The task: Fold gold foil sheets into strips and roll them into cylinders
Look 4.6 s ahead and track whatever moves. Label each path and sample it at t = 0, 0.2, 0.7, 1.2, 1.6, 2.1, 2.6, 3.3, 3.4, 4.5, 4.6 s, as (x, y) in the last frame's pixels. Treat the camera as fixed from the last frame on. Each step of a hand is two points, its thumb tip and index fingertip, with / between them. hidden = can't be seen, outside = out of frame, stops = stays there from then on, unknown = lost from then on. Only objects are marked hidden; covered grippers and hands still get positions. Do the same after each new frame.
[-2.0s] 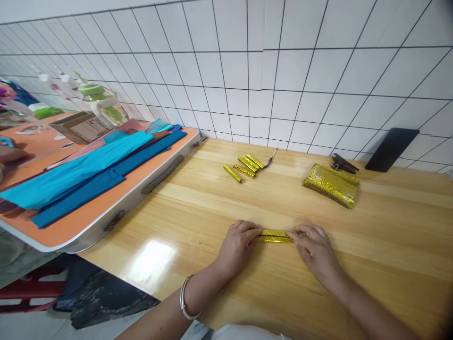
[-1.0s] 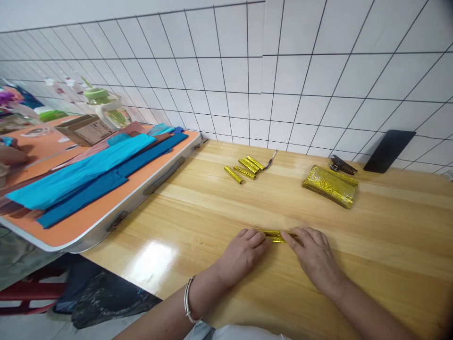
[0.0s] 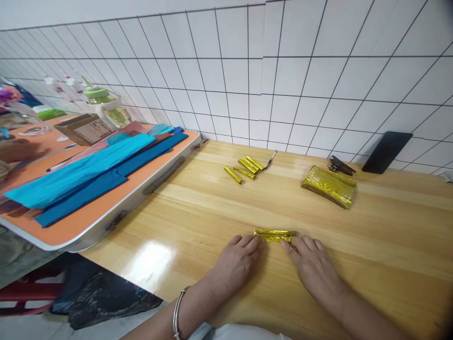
folded gold foil strip: (275, 235) (276, 235) (276, 235) (275, 235) (276, 236) (277, 232) (279, 233) (279, 232) (279, 233) (290, 237) (291, 236)
left hand: (256, 257)/(266, 243) (254, 256)/(265, 243) (254, 250)/(264, 241) (252, 249)/(264, 240) (257, 246)/(264, 242) (272, 260)/(282, 245) (261, 256)/(272, 244) (271, 258)/(275, 238) (266, 256)/(271, 237) (276, 231)/(279, 220) (285, 238)/(291, 224)
right hand: (297, 254)/(282, 243) (303, 254)/(290, 242) (311, 249)/(295, 241) (313, 256)/(296, 244) (305, 250)/(296, 246) (292, 259)/(278, 247) (300, 262)/(283, 247) (296, 258)/(283, 239) (303, 259)/(288, 241) (319, 253)/(311, 244) (316, 253)/(311, 244)

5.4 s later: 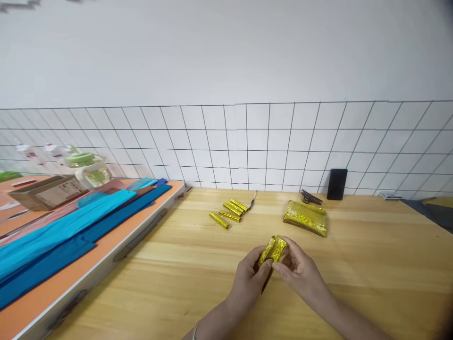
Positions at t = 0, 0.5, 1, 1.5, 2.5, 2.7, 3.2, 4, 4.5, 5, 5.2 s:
folded gold foil strip: (272, 253) (264, 243) (263, 243) (264, 243) (263, 244) (263, 244) (263, 245) (264, 245) (265, 245) (264, 247) (264, 249)
left hand: (272, 262)/(274, 250) (262, 257)/(262, 238) (259, 257)/(257, 234) (259, 256)/(260, 233) (258, 259)/(258, 237) (259, 260)/(259, 237) stops
right hand: (276, 263)/(277, 238) (266, 249)/(264, 230) (265, 250)/(260, 238) (266, 248)/(263, 238) (264, 249)/(262, 248) (265, 249)/(262, 249) (265, 249)/(262, 249) (265, 249)/(264, 249) (265, 249)/(263, 245) (266, 251)/(265, 236) (266, 252)/(264, 240)

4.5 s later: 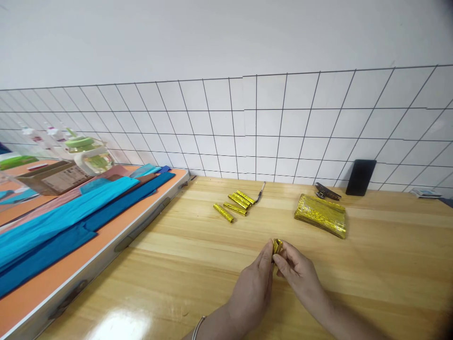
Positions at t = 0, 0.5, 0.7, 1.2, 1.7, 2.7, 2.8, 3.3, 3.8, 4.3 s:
folded gold foil strip: (276, 250) (274, 253) (274, 255) (274, 256) (275, 249) (272, 245) (271, 244) (251, 247) (240, 245) (244, 247)
left hand: (270, 269)/(272, 243) (270, 265)/(272, 242) (270, 266)/(272, 243) (269, 268)/(271, 242) (270, 260)/(268, 238) (266, 258)/(251, 228) (264, 256)/(249, 227) (256, 248)/(253, 237) (241, 236)/(243, 237) (251, 238)/(253, 245)
right hand: (276, 257)/(274, 249) (277, 258)/(275, 239) (277, 259)/(274, 243) (275, 257)/(278, 251) (283, 249)/(289, 251) (289, 243)/(289, 244) (289, 245)/(289, 245) (272, 259)/(268, 256) (263, 279)/(255, 266) (274, 268)/(266, 262)

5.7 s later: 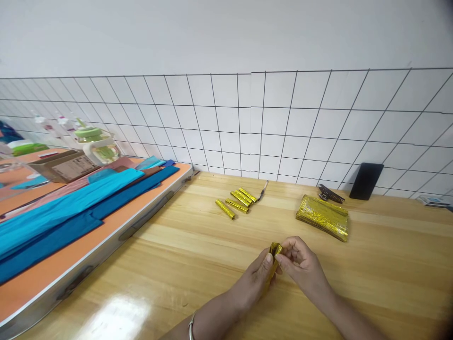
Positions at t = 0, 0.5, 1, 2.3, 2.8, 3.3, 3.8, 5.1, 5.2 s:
left hand: (273, 256)/(284, 263) (275, 258)/(286, 260) (270, 254)/(277, 247) (273, 255)/(269, 258) stops

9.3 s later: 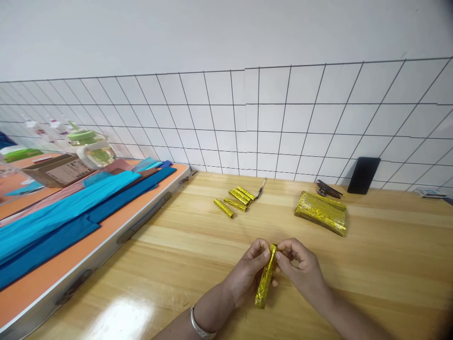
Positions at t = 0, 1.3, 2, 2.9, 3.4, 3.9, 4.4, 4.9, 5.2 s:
folded gold foil strip: (266, 276) (265, 274) (266, 272) (267, 273) (270, 265) (268, 270) (268, 269) (269, 266) (270, 264)
left hand: (270, 252)/(270, 253) (270, 253)/(271, 245) (272, 255)/(274, 241) (276, 259)/(277, 241) (281, 267)/(276, 239) (281, 266)/(277, 237) (281, 269)/(278, 239) stops

